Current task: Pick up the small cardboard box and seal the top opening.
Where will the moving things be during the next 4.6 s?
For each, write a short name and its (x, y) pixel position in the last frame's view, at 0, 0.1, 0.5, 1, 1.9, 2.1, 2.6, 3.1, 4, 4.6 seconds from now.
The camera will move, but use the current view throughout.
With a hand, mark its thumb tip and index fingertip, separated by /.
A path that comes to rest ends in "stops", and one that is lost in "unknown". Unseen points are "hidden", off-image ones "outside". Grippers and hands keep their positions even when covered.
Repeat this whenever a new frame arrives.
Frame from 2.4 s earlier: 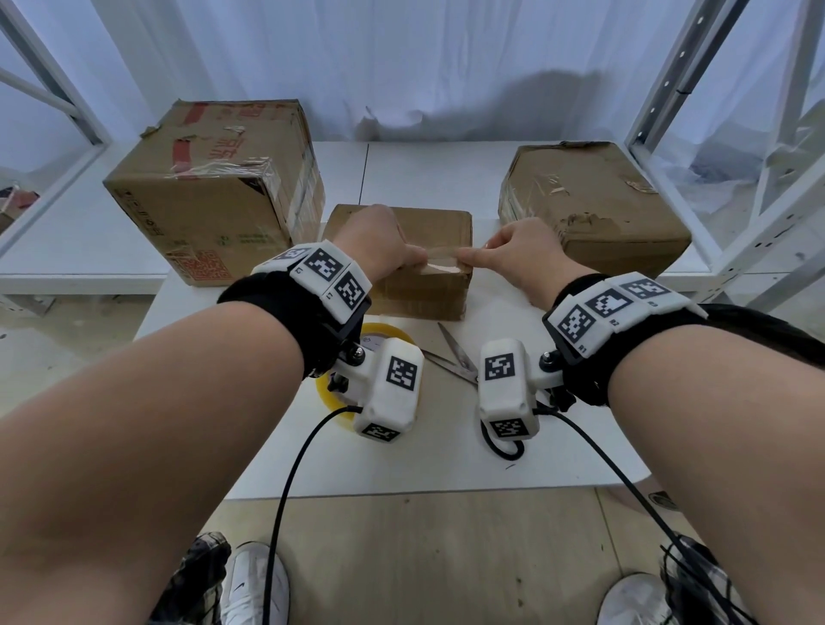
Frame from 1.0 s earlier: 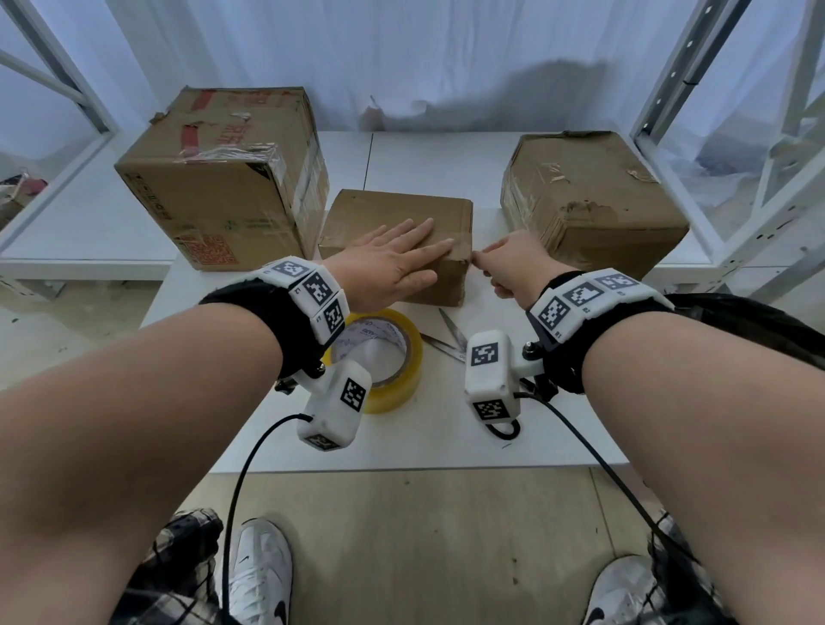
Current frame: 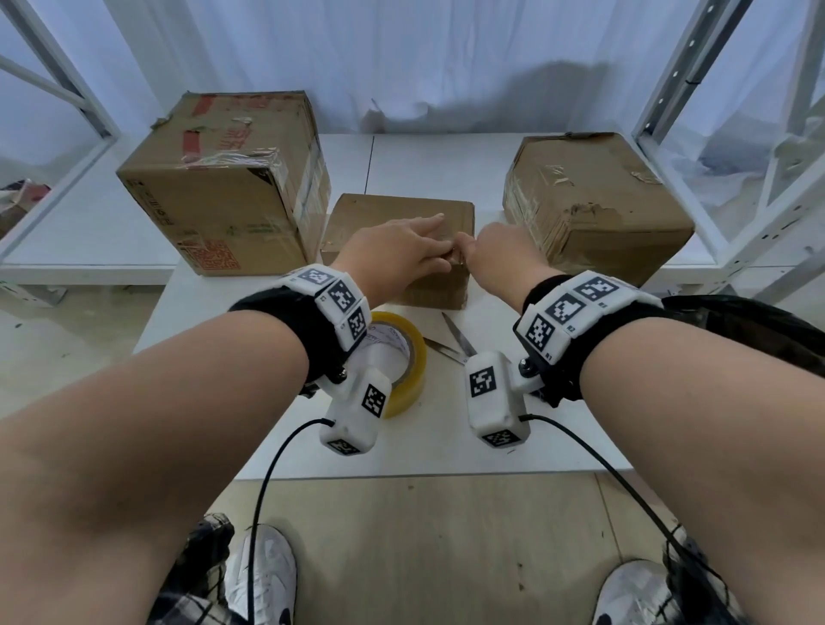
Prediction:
small flat cardboard box: (402, 247) (403, 248) (402, 249) (407, 249) (403, 187) (411, 195) (440, 179) (437, 205) (422, 188) (411, 186)
left hand: (448, 258)/(457, 237) (447, 258)/(459, 239) (421, 256)/(426, 237) (387, 248)/(389, 226) (347, 176)/(341, 192) (367, 178)/(354, 185) (366, 193)/(367, 158) (390, 174)/(402, 155) (345, 148)/(350, 153) (329, 130)/(345, 164)
right hand: (459, 229)/(475, 263) (459, 236)/(469, 268) (450, 233)/(463, 259) (452, 258)/(470, 247) (475, 165)/(456, 146) (466, 176)/(459, 155) (486, 202)/(505, 196) (482, 166)/(504, 217) (500, 165)/(489, 191) (463, 163)/(459, 197)

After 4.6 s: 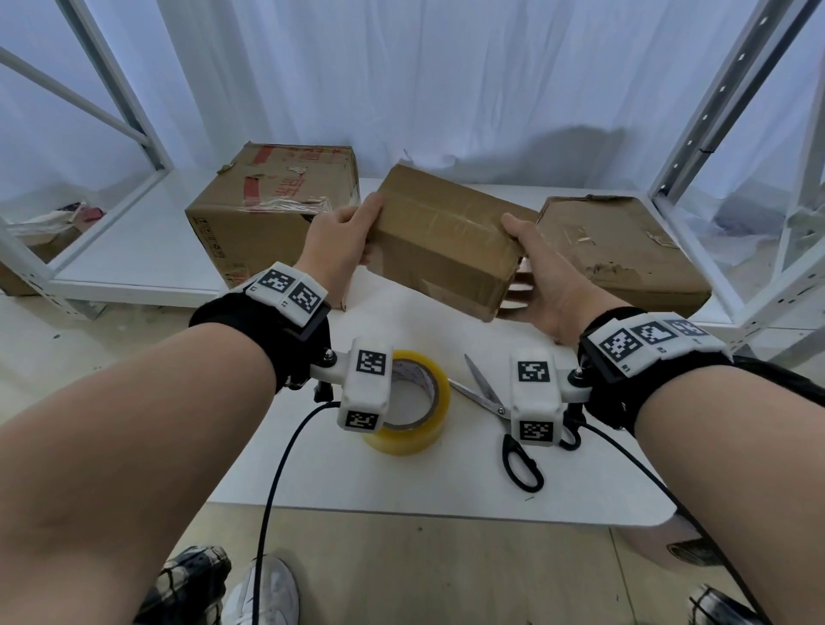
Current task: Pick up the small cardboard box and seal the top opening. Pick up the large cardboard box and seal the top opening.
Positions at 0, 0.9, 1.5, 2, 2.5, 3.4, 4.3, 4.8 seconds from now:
small flat cardboard box: (449, 241) (450, 255) (445, 263) (434, 250) (407, 229) (390, 240) stops
larger plain cardboard box: (624, 255) (624, 255) (624, 255) (624, 255) (624, 255) (598, 269) (541, 289) (535, 288)
left hand: (379, 188)/(389, 217) (405, 212)/(393, 211) (408, 257)/(389, 248) (423, 269)/(409, 226) (422, 246)/(416, 211) (562, 256)/(527, 271) (511, 312)/(502, 300) (504, 295)/(489, 292)
right hand: (496, 223)/(489, 251) (501, 237)/(501, 257) (480, 252)/(496, 247) (487, 233)/(482, 216) (449, 254)/(449, 233) (604, 264)/(646, 246) (532, 320)/(540, 309) (530, 300)/(564, 272)

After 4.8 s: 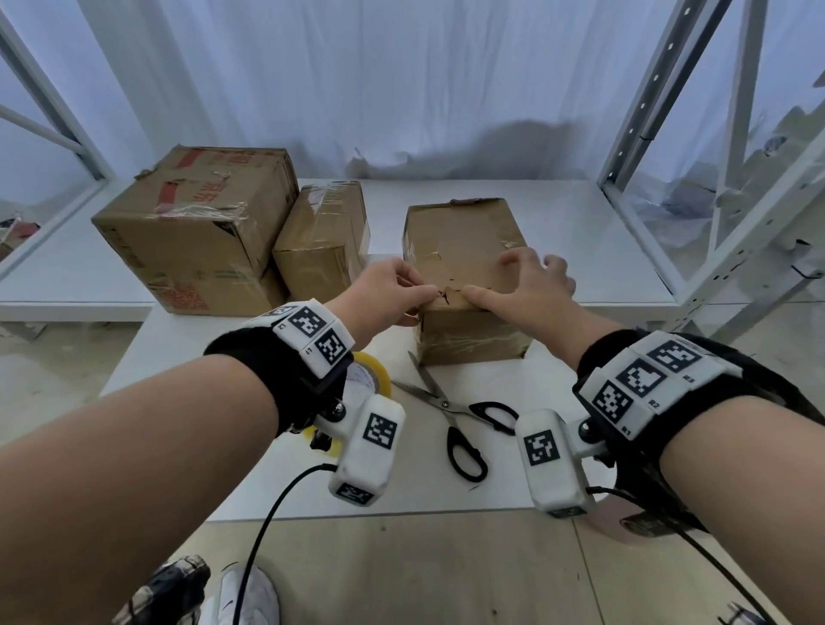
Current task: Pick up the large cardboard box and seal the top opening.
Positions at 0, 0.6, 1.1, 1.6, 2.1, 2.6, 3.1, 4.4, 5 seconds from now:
black-handled scissors: (446, 406) (446, 406) (446, 406) (446, 406) (446, 406) (446, 406) (446, 406) (446, 406) (488, 422)
left hand: (437, 287)/(424, 285) (462, 290)/(452, 277) (453, 289)/(450, 288) (454, 286)/(448, 287) (438, 294)/(433, 290) (441, 308)/(434, 287) (455, 295)/(448, 284) (393, 360)/(366, 365) (378, 416)/(350, 415)
right hand: (464, 291)/(498, 261) (463, 287)/(523, 255) (465, 297)/(518, 259) (470, 296)/(515, 250) (446, 294)/(465, 286) (458, 305)/(473, 279) (459, 305)/(461, 289) (437, 386)/(452, 369) (496, 444)/(480, 408)

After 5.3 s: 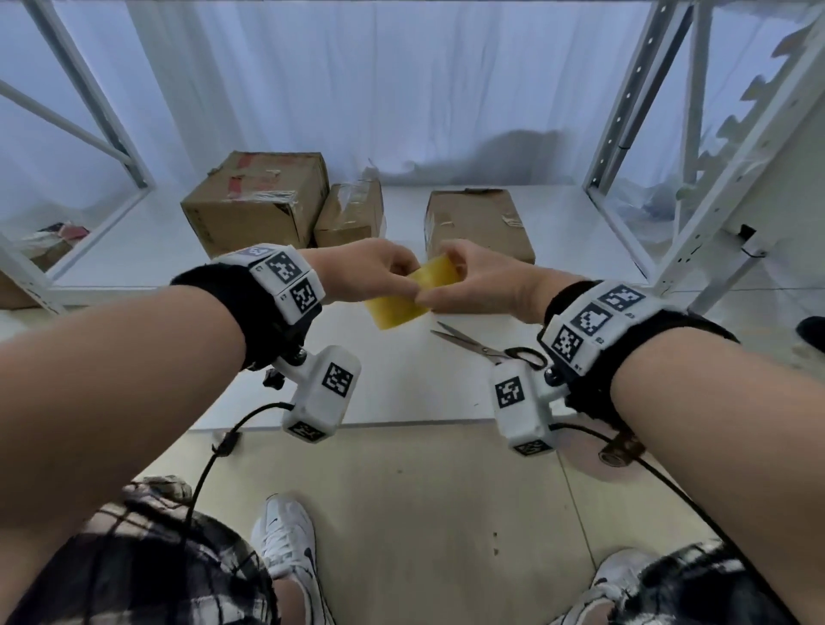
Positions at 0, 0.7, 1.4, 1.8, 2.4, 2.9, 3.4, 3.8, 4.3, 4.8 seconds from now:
yellow packing tape roll: (411, 291) (402, 280) (436, 269) (444, 267) (433, 268) (428, 262) (448, 268) (470, 274) (469, 263) (487, 276)
left hand: (428, 290)/(424, 291) (426, 267)/(417, 273) (446, 222)/(437, 245) (440, 201)/(442, 244) (433, 190)/(429, 253) (422, 205)/(423, 221) (424, 238)/(430, 246) (430, 246)/(435, 244) (431, 219)/(432, 222) (422, 328)/(418, 331)
right hand: (415, 302)/(437, 247) (418, 283)/(422, 250) (435, 211)/(434, 246) (437, 229)/(447, 256) (427, 247)/(436, 259) (454, 234)/(460, 243) (446, 232)/(454, 243) (460, 237)/(473, 252) (470, 219)/(484, 235) (483, 234)/(488, 244)

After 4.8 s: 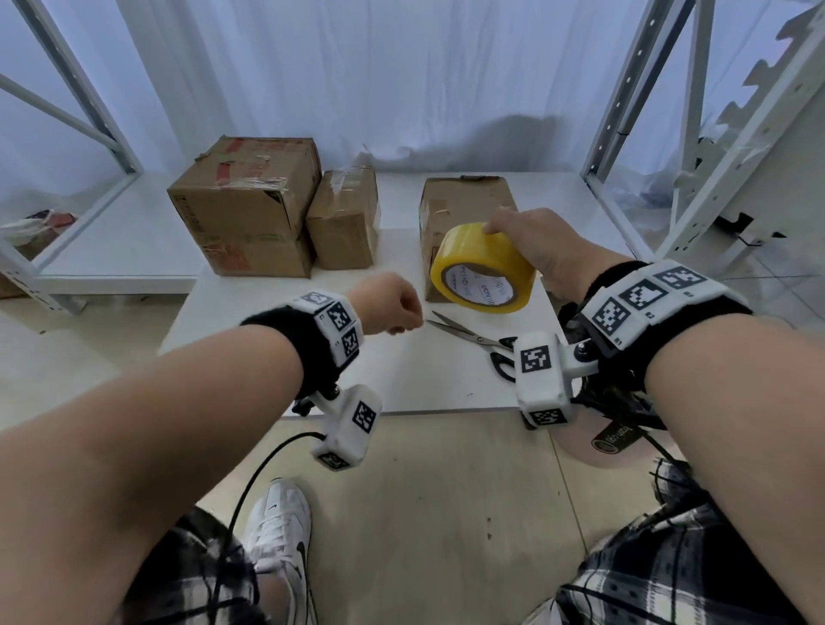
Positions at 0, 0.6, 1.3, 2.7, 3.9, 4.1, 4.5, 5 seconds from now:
yellow packing tape roll: (482, 268) (461, 310) (442, 316) (413, 331) (377, 285) (381, 283) (390, 273) (397, 266)
left hand: (417, 320)/(413, 323) (412, 341)/(411, 345) (400, 259)/(410, 262) (437, 282)/(431, 287) (389, 266)/(380, 278) (394, 261)/(387, 275) (402, 241)/(399, 261) (405, 248)/(402, 255)
right hand: (478, 225)/(483, 236) (448, 274)/(470, 288) (424, 307)/(436, 310) (456, 265)/(454, 264) (439, 290)/(448, 302) (423, 269)/(458, 286) (415, 270)/(417, 248) (408, 249)/(411, 221)

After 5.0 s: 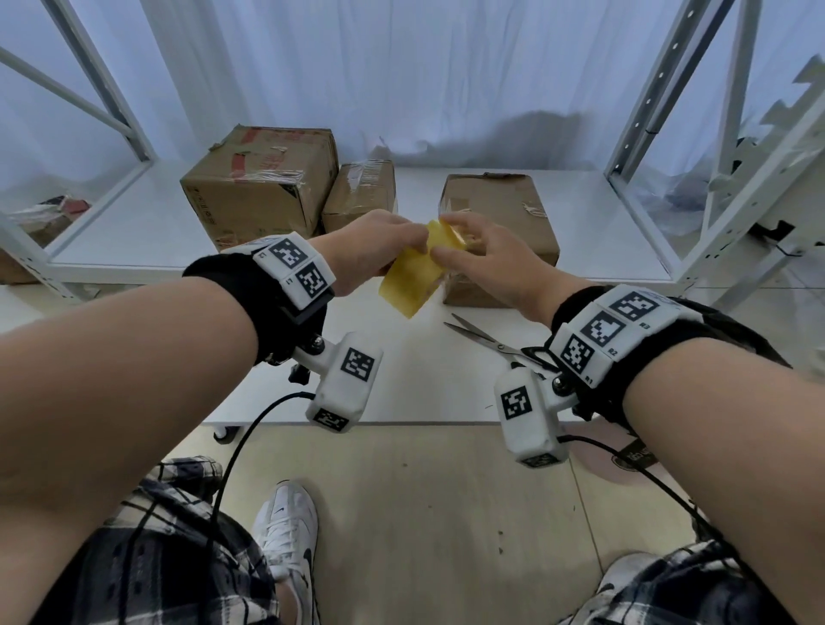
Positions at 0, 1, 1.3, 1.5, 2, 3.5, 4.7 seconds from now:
yellow packing tape roll: (420, 269) (434, 280) (422, 261) (426, 262) (419, 267) (416, 262) (421, 249)
left hand: (428, 251)/(425, 258) (448, 246)/(439, 263) (437, 240)/(430, 259) (440, 238)/(436, 255) (447, 236)/(435, 256) (448, 239)/(437, 251) (448, 224)/(428, 242)
right hand: (431, 251)/(435, 221) (445, 253)/(449, 259) (421, 265)/(430, 231) (417, 269)/(435, 213) (421, 275)/(431, 222) (421, 268)/(437, 213) (429, 262)/(456, 223)

